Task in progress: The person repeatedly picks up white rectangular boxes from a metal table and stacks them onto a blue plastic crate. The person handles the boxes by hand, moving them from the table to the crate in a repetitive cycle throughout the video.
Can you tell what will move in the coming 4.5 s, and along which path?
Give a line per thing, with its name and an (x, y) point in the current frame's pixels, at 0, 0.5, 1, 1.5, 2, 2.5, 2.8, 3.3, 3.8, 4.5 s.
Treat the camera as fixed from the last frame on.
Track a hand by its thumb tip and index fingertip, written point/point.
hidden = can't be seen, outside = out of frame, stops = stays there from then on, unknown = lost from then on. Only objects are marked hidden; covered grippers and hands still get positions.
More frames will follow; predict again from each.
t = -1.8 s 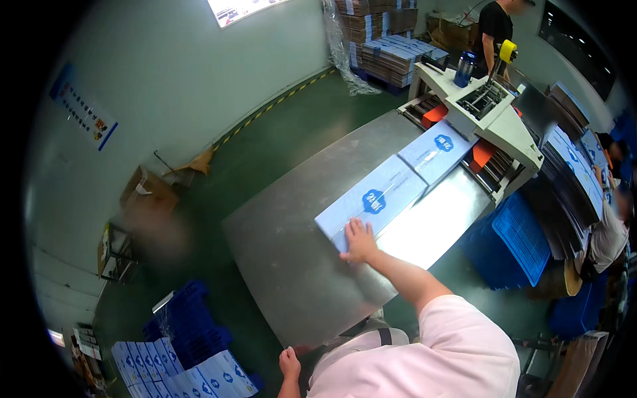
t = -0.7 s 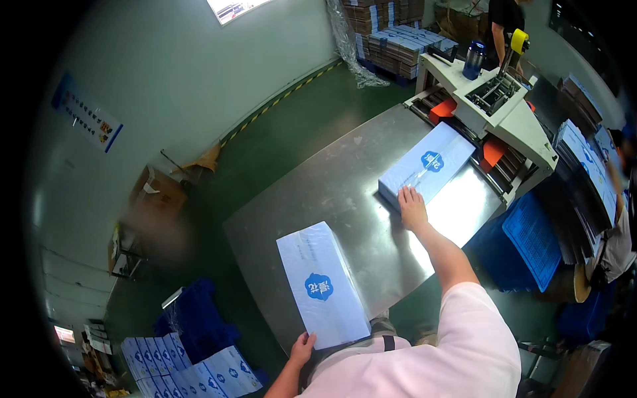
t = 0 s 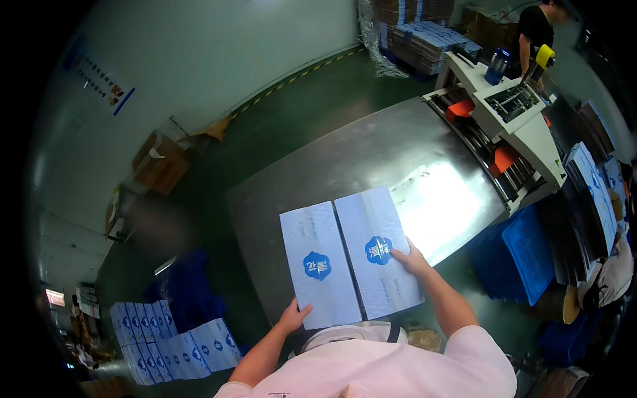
white box with blue logo: (317, 265) (320, 266) (332, 267) (284, 314) (243, 347) (221, 360) (214, 352) (216, 354) (208, 352) (199, 350)
white box with blue logo: (378, 251) (373, 247) (352, 285) (269, 353) (197, 359) (181, 354) (199, 347) (204, 343) (196, 346) (198, 347)
left hand: (312, 307)/(305, 296) (291, 278)/(305, 284) (293, 297)/(305, 297) (254, 352)/(265, 346) (217, 376)/(225, 371) (194, 377)/(200, 373) (206, 375)/(204, 374) (245, 393)/(246, 392) (220, 372)/(227, 373) (228, 374)/(232, 375)
right hand: (395, 252)/(401, 238) (405, 236)/(397, 238) (395, 263)/(384, 263) (320, 315)/(312, 314) (240, 325)/(239, 329) (220, 337)/(221, 340) (222, 342)/(232, 341) (220, 335)/(228, 325) (208, 325)/(209, 310) (214, 332)/(217, 316)

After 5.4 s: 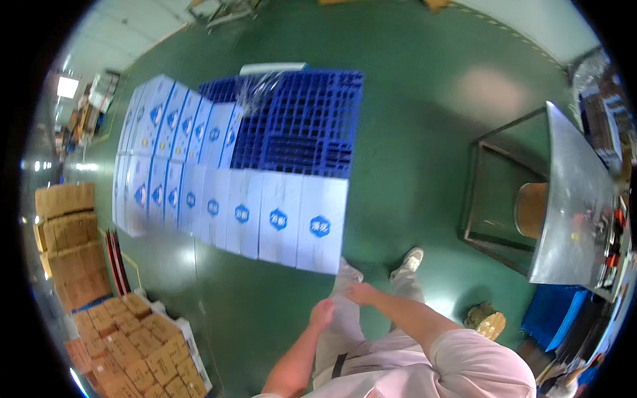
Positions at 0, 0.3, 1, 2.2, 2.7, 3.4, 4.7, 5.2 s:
white box with blue logo: hidden hidden hidden (625, 264) (625, 264) (625, 264) (621, 276) (601, 277)
left hand: (332, 302)/(331, 303) (369, 298)/(364, 297) (403, 240)/(396, 236) (477, 261)/(469, 258) (516, 263)/(509, 264) (512, 266)/(504, 268) (537, 266)/(533, 251) (552, 274)/(548, 256)
right hand: (345, 294)/(349, 288) (462, 272)/(464, 270) (460, 309)/(459, 308) (474, 346)/(468, 346) (469, 351)/(463, 351) (552, 295)/(548, 295) (571, 285)/(582, 271) (576, 267)/(575, 265)

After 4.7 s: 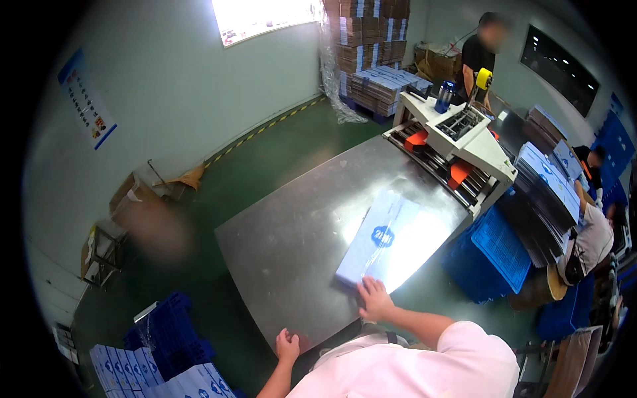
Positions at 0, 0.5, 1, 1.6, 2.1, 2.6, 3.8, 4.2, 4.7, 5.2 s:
white box with blue logo: (380, 239) (359, 278) (320, 279) (302, 303) (301, 302) (300, 303) (288, 303) (286, 308) stops
white box with blue logo: hidden (438, 158) (438, 158) (438, 158) (407, 173) (380, 243) (326, 277) (330, 283) stops
left hand: (296, 337)/(285, 330) (312, 331)/(300, 322) (297, 325)/(280, 321) (298, 342)/(284, 350) (301, 340)/(286, 346) (302, 339)/(289, 343) (304, 338)/(292, 339) (303, 336)/(288, 343) (287, 331)/(290, 339) (287, 333)/(291, 342)
right hand: (363, 308)/(363, 283) (370, 278)/(378, 271) (330, 305)/(336, 284) (373, 223)/(376, 208) (389, 235)/(386, 215) (391, 259)/(395, 250) (353, 272)/(352, 260) (352, 269)/(351, 259) (368, 285)/(377, 284) (379, 293)/(389, 299)

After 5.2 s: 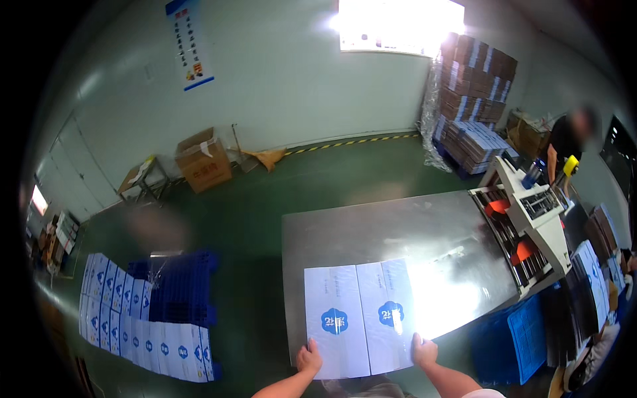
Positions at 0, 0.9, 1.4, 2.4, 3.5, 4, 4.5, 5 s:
white box with blue logo: (334, 320) (332, 319) (332, 319) (331, 319) (324, 322) (321, 327) stops
white box with blue logo: hidden hidden hidden (508, 232) (508, 232) (488, 226) (486, 262) (470, 268)
right hand: (417, 336)/(421, 345) (418, 334)/(417, 343) (419, 334)/(417, 342) (419, 334)/(417, 343) (438, 289)/(443, 276) (439, 263)/(441, 247) (483, 273)/(492, 271) (441, 291)/(455, 291)

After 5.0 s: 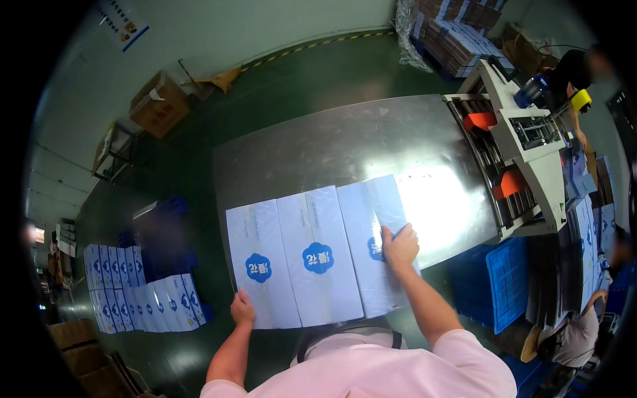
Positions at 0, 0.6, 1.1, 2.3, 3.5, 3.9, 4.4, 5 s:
white box with blue logo: (260, 266) (263, 262) (279, 263) (169, 355) (129, 328) (130, 311) (131, 312) (122, 311)
white box with blue logo: (317, 258) (322, 252) (337, 252) (180, 348) (136, 326) (140, 309) (138, 309) (135, 310)
white box with blue logo: (379, 246) (331, 316) (324, 262) (107, 386) (93, 324) (126, 311) (121, 310) (121, 310)
left hand: (243, 290)/(244, 296) (248, 284)/(249, 290) (248, 269)/(258, 272) (157, 355)/(161, 349) (112, 324)/(118, 323) (134, 324)/(129, 321) (137, 328)/(131, 325) (129, 301)/(123, 293)

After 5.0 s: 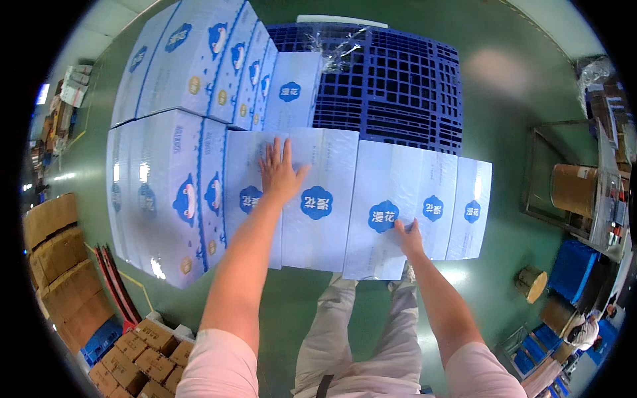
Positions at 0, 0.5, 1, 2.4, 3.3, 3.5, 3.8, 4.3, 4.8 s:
left hand: (304, 170)/(285, 143) (314, 155)/(300, 129) (312, 186)/(296, 159) (459, 293)/(456, 284) (546, 264)/(542, 257) (539, 249)/(533, 242) (566, 234)/(559, 226) (574, 228)/(564, 224) (569, 228)/(558, 225)
right hand: (395, 222)/(414, 219) (396, 220)/(414, 218) (390, 218)/(405, 217) (456, 356)/(451, 355) (475, 333)/(467, 334) (498, 326)/(491, 328) (548, 306)/(543, 307) (550, 291)/(544, 293) (572, 265)/(568, 267)

